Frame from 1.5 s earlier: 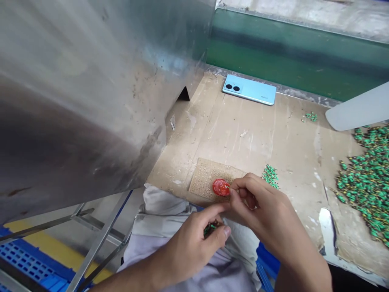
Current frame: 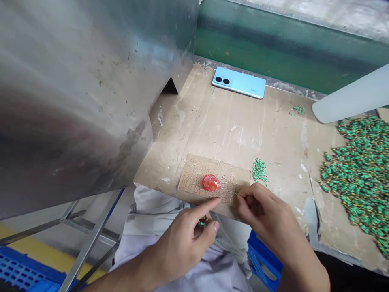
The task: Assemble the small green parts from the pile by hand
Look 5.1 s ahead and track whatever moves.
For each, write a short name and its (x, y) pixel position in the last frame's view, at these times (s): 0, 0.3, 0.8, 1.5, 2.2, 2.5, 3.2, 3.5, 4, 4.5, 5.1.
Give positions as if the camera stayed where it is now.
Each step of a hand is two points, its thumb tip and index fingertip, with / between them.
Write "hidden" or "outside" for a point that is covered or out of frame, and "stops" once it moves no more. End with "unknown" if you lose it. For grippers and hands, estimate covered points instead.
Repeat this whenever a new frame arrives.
handful of green and gold parts: (202, 223) (203, 223) (203, 222) (215, 224) (213, 228) (201, 230) (199, 227) (198, 228) (199, 231) (198, 232) (198, 235)
small green part: (236, 195) (236, 194) (235, 195) (244, 219) (236, 233) (235, 232) (226, 234) (222, 235) (222, 240) (223, 242) (224, 248)
left hand: (218, 222)/(221, 199) (218, 223)/(221, 200) (218, 221)/(221, 199) (227, 226)/(219, 224) (225, 226)/(217, 224) (232, 251)/(218, 239) (229, 242)/(223, 237) (230, 249)/(223, 233) (234, 251)/(223, 242) (233, 253)/(224, 244) (236, 259)/(225, 251)
right hand: (238, 197)/(239, 204) (238, 195)/(240, 203) (240, 197)/(239, 205) (247, 219)/(246, 229) (238, 234)/(239, 244) (238, 231)/(239, 243) (229, 234)/(232, 245) (227, 236)/(228, 247) (227, 238)/(227, 247) (227, 239)/(228, 253) (229, 244)/(227, 259)

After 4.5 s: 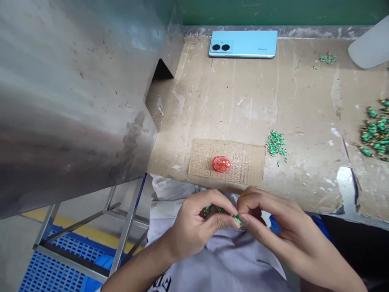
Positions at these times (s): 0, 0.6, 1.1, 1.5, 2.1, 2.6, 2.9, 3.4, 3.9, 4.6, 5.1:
handful of green and gold parts: (211, 211) (211, 213) (207, 215) (212, 214) (208, 210) (238, 212) (237, 214) (216, 213) (220, 212) (200, 202) (203, 201)
small green part: (286, 161) (286, 161) (286, 161) (286, 161) (286, 161) (286, 161) (285, 157) (241, 208) (241, 211) (223, 164) (220, 165)
left hand: (249, 227)/(239, 220) (252, 232)/(240, 226) (243, 225)/(239, 229) (249, 228)/(244, 216) (232, 211)/(239, 212) (241, 202)/(244, 207) (243, 205)/(242, 214) (240, 203)/(251, 214) (236, 211)/(243, 220) (216, 193)/(222, 181) (216, 195)/(221, 176)
right hand: (241, 215)/(244, 227) (243, 220)/(243, 233) (241, 230)/(240, 235) (247, 223)/(243, 225) (249, 219)/(238, 222) (308, 159)/(305, 159) (289, 158)/(285, 162) (249, 216)/(239, 216) (249, 214)/(242, 217) (229, 168)/(227, 171) (224, 167)/(226, 175)

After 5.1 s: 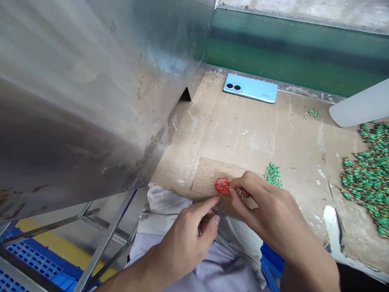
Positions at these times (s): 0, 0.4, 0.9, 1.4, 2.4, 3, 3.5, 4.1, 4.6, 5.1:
handful of green and gold parts: (204, 221) (205, 220) (207, 219) (206, 220) (207, 220) (209, 224) (200, 227) (199, 228) (200, 237) hidden
small green part: (229, 187) (262, 193) (251, 197) (252, 199) (250, 201) (248, 236) (241, 230) (234, 235) (232, 243) (233, 249)
left hand: (218, 216)/(223, 197) (216, 216)/(222, 198) (216, 216)/(220, 197) (216, 216)/(221, 198) (216, 218)/(221, 197) (228, 222)/(223, 218) (231, 228)/(231, 222) (237, 240)/(231, 233) (243, 252)/(231, 243) (245, 262)/(232, 250)
right hand: (230, 189)/(231, 197) (267, 199)/(267, 205) (253, 200)/(254, 207) (254, 201)/(255, 208) (254, 203)/(256, 212) (248, 237)/(247, 243) (242, 230)/(240, 237) (234, 237)/(236, 243) (234, 243)/(234, 253) (237, 254)/(235, 261)

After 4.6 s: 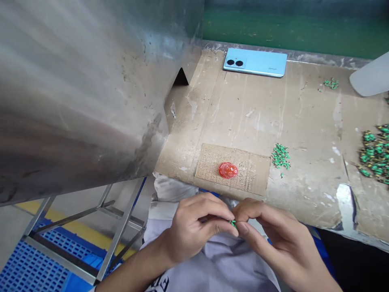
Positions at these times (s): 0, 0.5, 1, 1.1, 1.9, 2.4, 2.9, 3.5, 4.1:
small green part: (233, 222) (234, 227) (233, 229) (233, 230) (236, 239) (235, 236) (237, 232) stops
left hand: (246, 231)/(234, 223) (249, 240)/(235, 230) (249, 243)/(232, 229) (250, 245)/(231, 231) (250, 255)/(232, 238) (246, 248)/(235, 239) (257, 256)/(235, 232) (255, 256)/(231, 234) (250, 254)/(233, 235)
right hand: (238, 223)/(238, 232) (241, 233)/(239, 239) (240, 233)/(237, 241) (240, 233)/(235, 241) (239, 242)/(236, 245) (237, 240)/(233, 241) (236, 233)/(236, 234) (237, 234)/(236, 234) (236, 233)/(236, 237)

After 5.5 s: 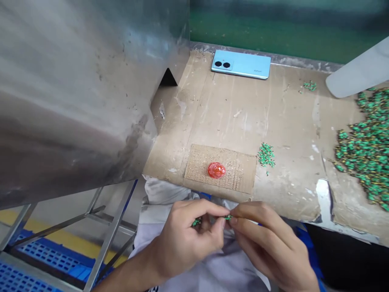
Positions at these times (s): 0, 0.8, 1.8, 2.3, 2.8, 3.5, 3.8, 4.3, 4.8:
handful of green and gold parts: (197, 222) (220, 212) hidden hidden hidden hidden hidden hidden hidden
small green part: (267, 174) (267, 174) (231, 215) (233, 222) (242, 194) (216, 171) (214, 172) (226, 169) (238, 185)
left hand: (222, 219)/(229, 218) (231, 220)/(231, 208) (232, 212)/(228, 244) (231, 222)/(243, 232) (220, 207)/(228, 216) (205, 197)/(218, 184) stops
right hand: (234, 227)/(223, 226) (276, 171)/(274, 166) (238, 218)/(229, 220) (241, 224)/(234, 226) (247, 198)/(243, 202) (220, 174)/(217, 176) (218, 174)/(216, 176) (234, 172)/(231, 175) (243, 188)/(241, 191)

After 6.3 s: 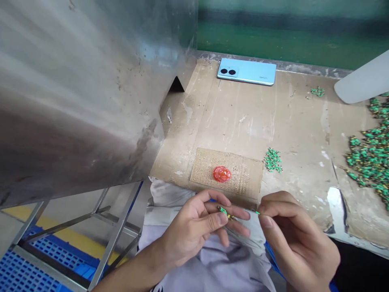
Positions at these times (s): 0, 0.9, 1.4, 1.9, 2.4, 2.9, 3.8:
handful of green and gold parts: (224, 213) (201, 222) (205, 225) (202, 223) hidden hidden hidden
small green part: (258, 213) (234, 224) (237, 232) (235, 231) (236, 236) (237, 244) (237, 234)
left hand: (232, 214)/(229, 208) (244, 230)/(235, 225) (249, 241)/(240, 238) (250, 242)/(237, 238) (248, 246)/(233, 238) (248, 251)/(237, 246) (229, 235)/(239, 239)
right hand: (257, 215)/(260, 220) (237, 224)/(240, 234) (238, 229)/(243, 241) (238, 228)/(239, 241) (238, 237)/(237, 244) (244, 249)/(238, 255) (242, 246)/(234, 244)

